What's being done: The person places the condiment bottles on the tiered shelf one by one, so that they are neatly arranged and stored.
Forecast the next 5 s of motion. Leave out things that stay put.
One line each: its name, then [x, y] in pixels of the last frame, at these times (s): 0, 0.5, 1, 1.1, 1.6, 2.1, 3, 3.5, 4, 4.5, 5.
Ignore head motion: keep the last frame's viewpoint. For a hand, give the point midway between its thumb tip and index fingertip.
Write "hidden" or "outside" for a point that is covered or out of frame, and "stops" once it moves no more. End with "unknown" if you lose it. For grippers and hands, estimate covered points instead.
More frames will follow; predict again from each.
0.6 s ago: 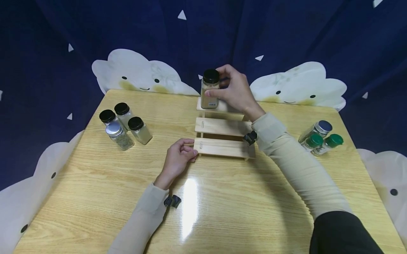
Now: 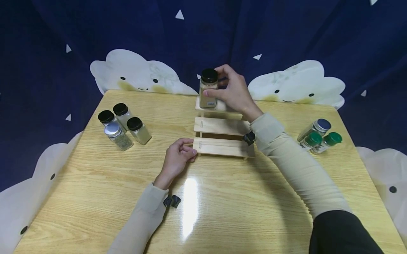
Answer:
right hand: [210, 84] [211, 83] [219, 85] [221, 85] [239, 84] [263, 84] [318, 92] [336, 98] [345, 109] [344, 123] [336, 132]

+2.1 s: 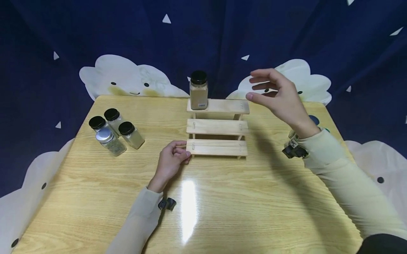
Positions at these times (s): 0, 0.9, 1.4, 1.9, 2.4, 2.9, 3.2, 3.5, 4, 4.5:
green-capped spice shaker: [317, 138] [317, 138] [317, 138] [317, 138] [317, 138] [317, 138] [317, 138] [317, 137] [319, 137] [326, 136]
right hand: [251, 85] [303, 90] [321, 95] [330, 105] [331, 118] [323, 128] [320, 131] [318, 132] [318, 133] [328, 130]

